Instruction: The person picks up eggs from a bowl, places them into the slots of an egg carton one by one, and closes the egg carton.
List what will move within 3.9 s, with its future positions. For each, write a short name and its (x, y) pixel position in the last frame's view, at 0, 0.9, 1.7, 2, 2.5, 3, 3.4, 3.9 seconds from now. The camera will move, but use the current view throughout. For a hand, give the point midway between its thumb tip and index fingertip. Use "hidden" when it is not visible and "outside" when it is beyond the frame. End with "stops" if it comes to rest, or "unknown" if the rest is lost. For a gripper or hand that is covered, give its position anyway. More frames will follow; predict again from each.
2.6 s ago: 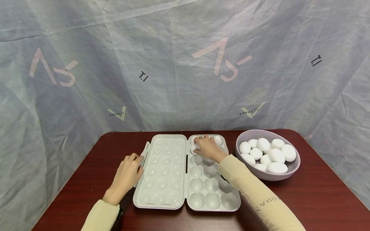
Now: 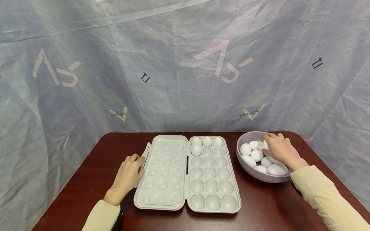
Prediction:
white egg: (264, 146) (263, 146) (263, 146) (263, 145) (257, 140) (243, 138) (229, 140) (217, 144)
right hand: (262, 147) (263, 147) (262, 143) (261, 142) (257, 138) (242, 136) (227, 139) (214, 144)

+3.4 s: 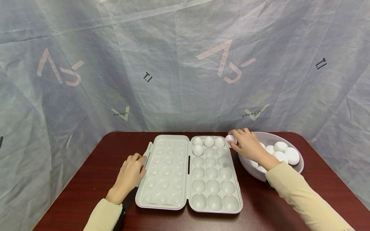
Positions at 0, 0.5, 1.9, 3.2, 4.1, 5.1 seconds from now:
white egg: (231, 141) (219, 144) (209, 150) stops
right hand: (229, 139) (216, 144) (207, 150) (209, 149) (234, 147) (272, 154)

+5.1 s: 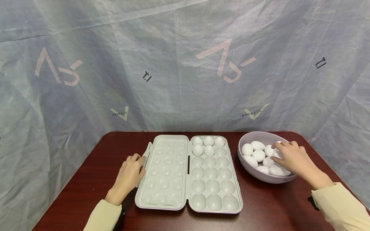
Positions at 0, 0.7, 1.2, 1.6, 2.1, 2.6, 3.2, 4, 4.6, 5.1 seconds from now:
white egg: (277, 157) (277, 157) (277, 157) (277, 156) (276, 156) (275, 153) (262, 148) (237, 144) (225, 146) (221, 149)
right hand: (272, 154) (276, 157) (276, 157) (275, 157) (274, 156) (272, 151) (262, 148) (235, 142) (223, 146) (219, 150)

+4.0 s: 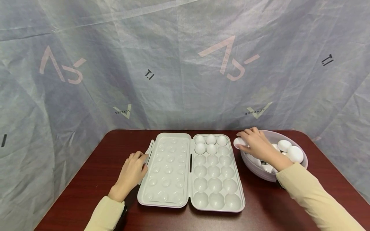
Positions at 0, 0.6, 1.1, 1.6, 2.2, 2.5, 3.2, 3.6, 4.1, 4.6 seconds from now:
white egg: (240, 143) (227, 145) (223, 147) stops
right hand: (238, 141) (225, 145) (221, 148) (221, 151) (220, 152) (220, 151) (220, 151) (223, 149) (223, 148) (226, 146)

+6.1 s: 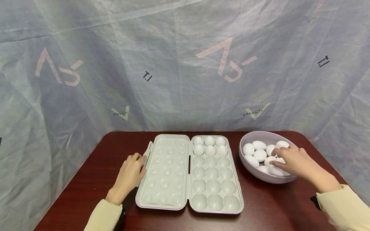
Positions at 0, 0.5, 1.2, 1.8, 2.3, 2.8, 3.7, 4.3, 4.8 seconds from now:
white egg: (280, 171) (279, 170) (279, 170) (279, 169) (275, 165) (262, 153) (224, 156) (207, 157) (201, 156)
right hand: (272, 162) (277, 168) (277, 169) (279, 171) (274, 165) (260, 153) (222, 156) (205, 158) (200, 157)

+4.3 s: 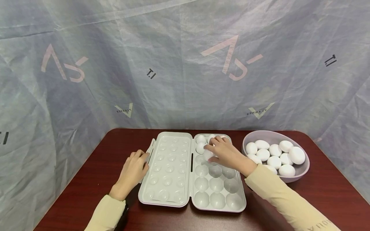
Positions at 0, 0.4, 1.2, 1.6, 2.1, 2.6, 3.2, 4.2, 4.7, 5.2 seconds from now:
white egg: (209, 156) (204, 155) (201, 158) stops
right hand: (207, 156) (202, 155) (201, 160) (200, 161) (201, 161) (200, 159) (201, 158) (237, 147) (262, 143) (279, 142)

